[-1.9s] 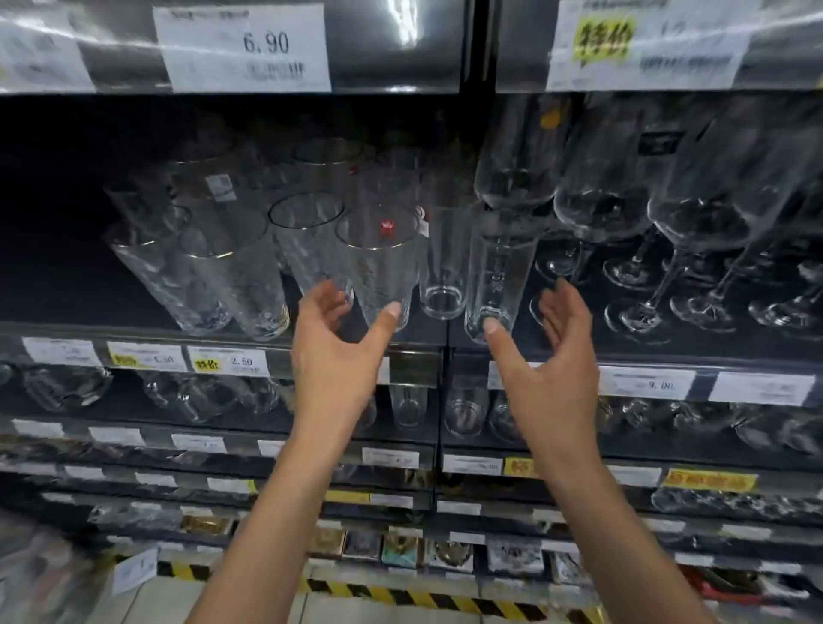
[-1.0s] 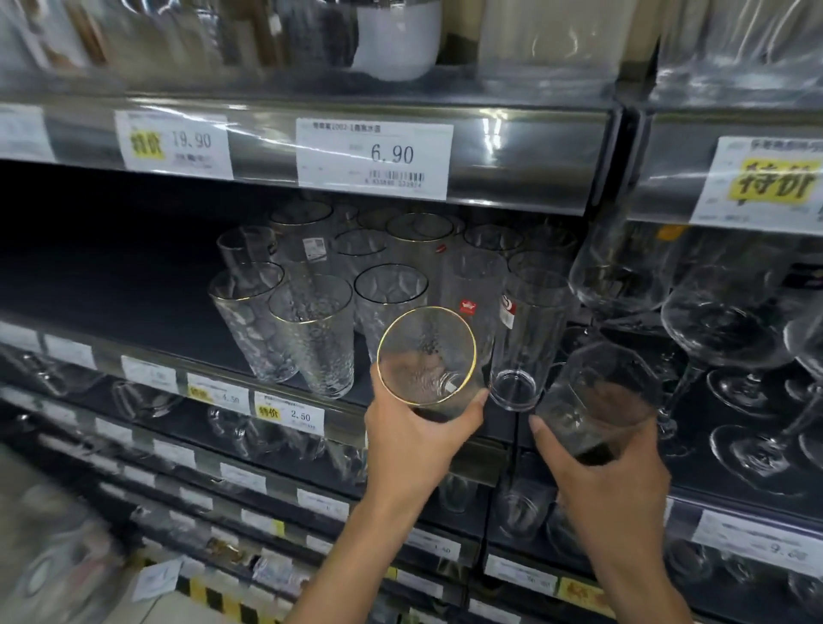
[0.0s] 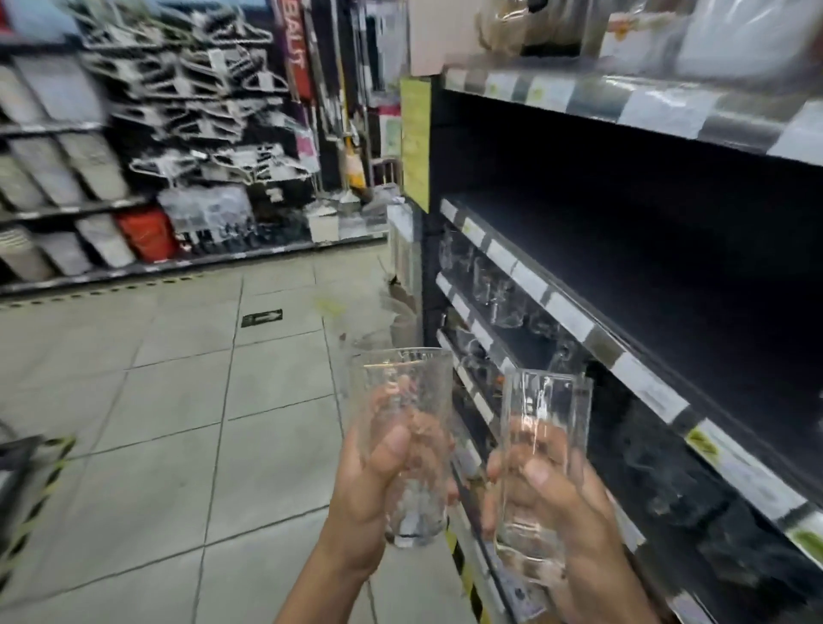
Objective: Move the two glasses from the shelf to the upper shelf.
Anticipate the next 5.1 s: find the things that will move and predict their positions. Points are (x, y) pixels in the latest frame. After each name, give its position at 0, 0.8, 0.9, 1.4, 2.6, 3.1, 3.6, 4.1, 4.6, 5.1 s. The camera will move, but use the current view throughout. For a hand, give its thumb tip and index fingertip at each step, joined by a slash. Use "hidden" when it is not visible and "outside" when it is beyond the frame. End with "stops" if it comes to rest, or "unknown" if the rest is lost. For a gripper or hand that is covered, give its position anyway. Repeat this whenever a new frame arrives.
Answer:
hammered gold-rimmed glass: (408, 444) (380, 251) (395, 233) (436, 191) (540, 177) (567, 169) (580, 165) (585, 163) stops
tall faceted clear glass: (540, 473) (430, 248) (439, 232) (467, 189) (550, 187) (589, 180) (602, 174) stops
left hand: (414, 431)/(408, 384) (390, 236)/(398, 245) (404, 227)/(412, 233) (449, 183)/(453, 191) (543, 192)/(546, 170) (568, 183)/(565, 171) (580, 178)/(575, 173) (580, 177)/(580, 175) stops
right hand: (505, 477)/(483, 421) (426, 249)/(430, 248) (435, 236)/(440, 237) (462, 191)/(476, 199) (540, 191)/(571, 192) (571, 198)/(608, 194) (586, 192)/(618, 192) (590, 191)/(621, 192) (595, 197)/(619, 200) (602, 198)/(608, 205)

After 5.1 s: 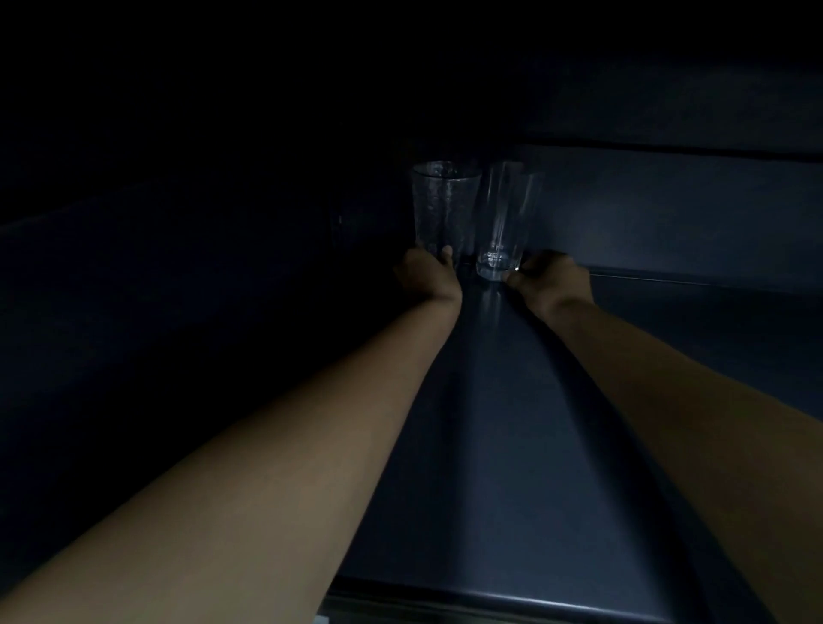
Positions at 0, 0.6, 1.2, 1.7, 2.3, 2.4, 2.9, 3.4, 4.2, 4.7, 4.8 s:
left hand: (445, 244)/(424, 248) (436, 256)/(426, 259) (475, 321)/(499, 320) unknown
right hand: (498, 270)/(517, 279) (505, 269)/(516, 284) (562, 350)/(566, 345) unknown

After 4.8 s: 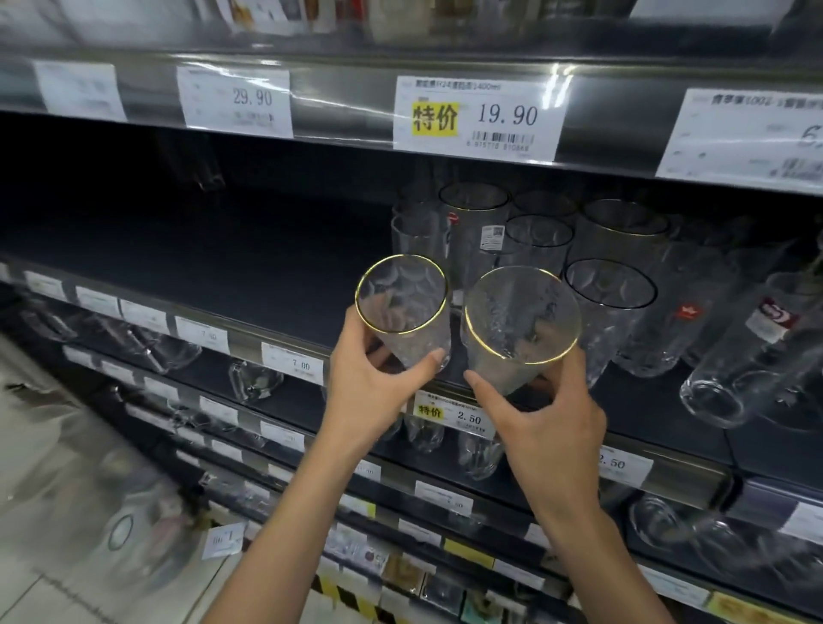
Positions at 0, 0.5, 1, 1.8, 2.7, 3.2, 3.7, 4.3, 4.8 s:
diamond-patterned gold-rimmed glass: (406, 313) (231, 380) outside outside outside outside outside outside outside
hammered gold-rimmed glass: (517, 331) (352, 371) (87, 361) outside (46, 211) (56, 208) (113, 179) (168, 151) (183, 152)
left hand: (442, 358)/(401, 300) (220, 372)/(232, 344) outside outside outside/(12, 216) outside outside outside outside
right hand: (467, 376)/(532, 324) (308, 388)/(335, 332) (23, 375)/(108, 349) outside/(27, 259) (4, 195)/(61, 205) (21, 212)/(63, 196) (80, 197)/(122, 186) (131, 172)/(155, 172) (154, 173)/(171, 171)

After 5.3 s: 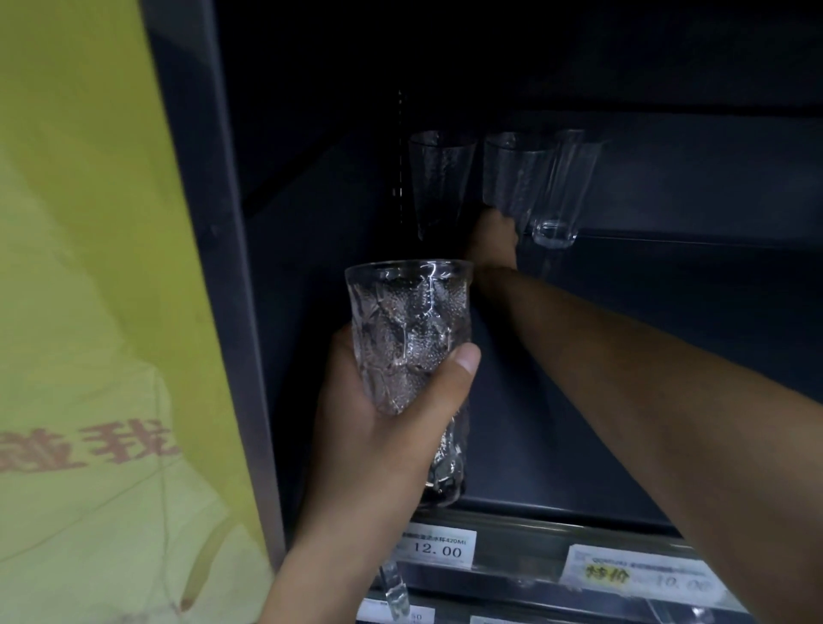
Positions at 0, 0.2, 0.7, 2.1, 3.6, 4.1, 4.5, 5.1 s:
diamond-patterned gold-rimmed glass: (414, 380) (414, 377) (491, 375) (622, 208) (635, 195) (629, 204) stops
left hand: (474, 352)/(430, 318) (487, 347)/(427, 315) (586, 343)/(495, 300) (670, 234)/(603, 218) (631, 235)/(622, 260) (725, 389)/(731, 390) outside unknown
right hand: (469, 231)/(475, 225) (463, 235)/(470, 241) (732, 411)/(686, 363) outside/(801, 358) outside/(804, 363) outside outside unknown

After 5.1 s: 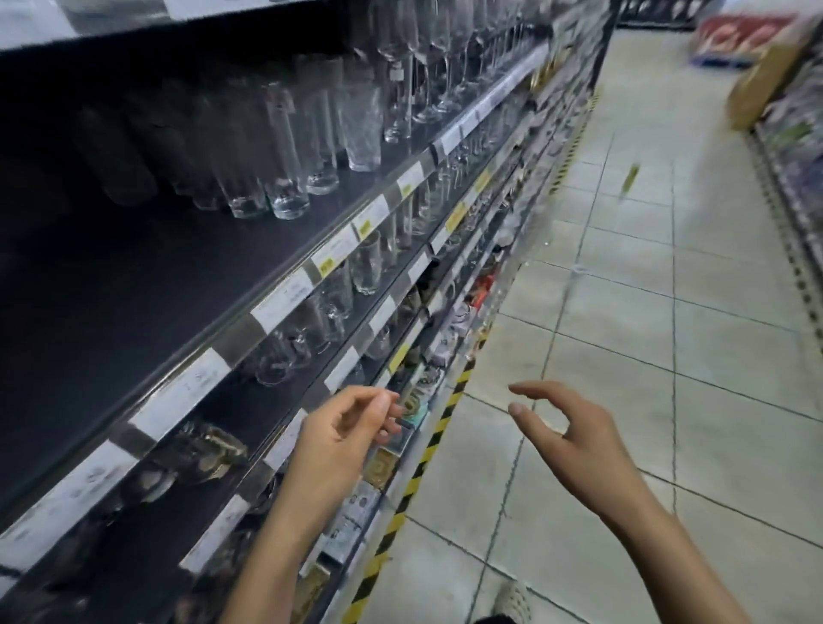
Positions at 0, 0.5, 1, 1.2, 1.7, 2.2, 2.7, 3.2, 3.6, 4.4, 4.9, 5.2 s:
diamond-patterned gold-rimmed glass: (361, 127) (361, 127) (361, 127) (361, 127) (361, 127) (356, 122) (365, 117) (453, 111) (530, 223) outside outside outside
tall clear glass with red sticker: (396, 96) (396, 96) (396, 96) (396, 96) (396, 96) (395, 92) (399, 91) (426, 86) (466, 147) (382, 419) outside outside
left hand: (384, 399)/(398, 400) (486, 290)/(492, 293) (445, 200)/(450, 201) (433, 170)/(438, 168) (389, 133)/(368, 127) (380, 128)/(343, 129) (385, 122)/(355, 123) (464, 88)/(422, 124) (543, 161)/(484, 267) (502, 588)/outside outside outside
right hand: (510, 407)/(506, 391) (596, 290)/(593, 284) (529, 206)/(524, 201) (506, 180)/(501, 175) (447, 106)/(434, 96) (403, 112)/(394, 98) (408, 115)/(398, 98) (448, 82)/(405, 111) (492, 135)/(438, 179) (421, 430)/(318, 486) outside outside

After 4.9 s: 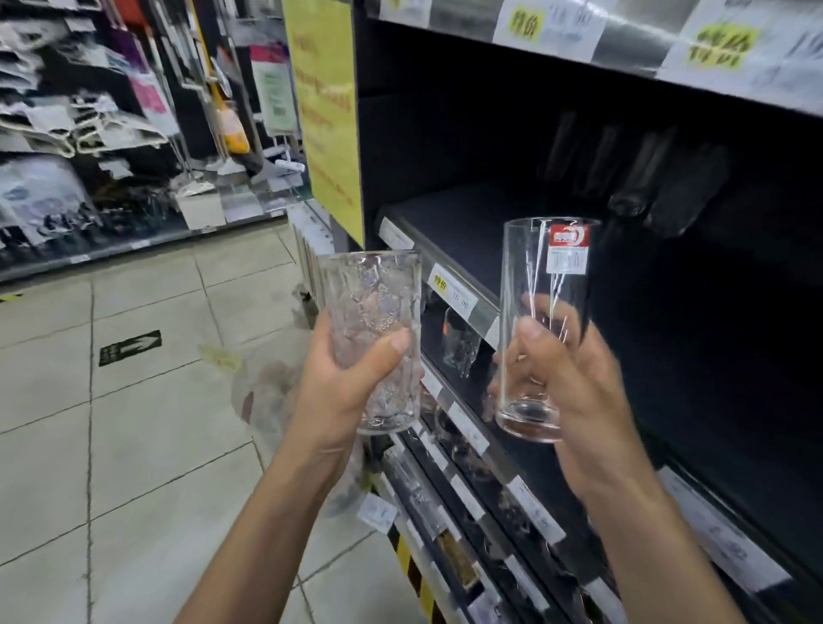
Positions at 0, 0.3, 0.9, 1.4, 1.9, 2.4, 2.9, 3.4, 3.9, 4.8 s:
diamond-patterned gold-rimmed glass: (377, 341) (438, 273) (520, 220) (593, 245) (667, 248) (709, 226) (733, 215) (741, 212) stops
tall clear glass with red sticker: (544, 328) (586, 280) (642, 302) (712, 314) (767, 291) (791, 256) (821, 244) (821, 235) stops
left hand: (417, 341)/(375, 292) (467, 278)/(449, 246) (530, 198)/(545, 205) (596, 265)/(605, 238) (657, 271)/(668, 242) (704, 243)/(681, 241) (724, 229)/(713, 228) (729, 227)/(687, 243) (728, 221)/(694, 247) (713, 223)/(691, 240)
right hand: (512, 324)/(518, 300) (534, 290)/(570, 273) (600, 293)/(650, 288) (645, 306)/(721, 306) (693, 297)/(783, 305) (728, 272)/(796, 276) (755, 261)/(815, 274) (761, 261)/(822, 263) (773, 263)/(819, 271) (779, 264)/outside

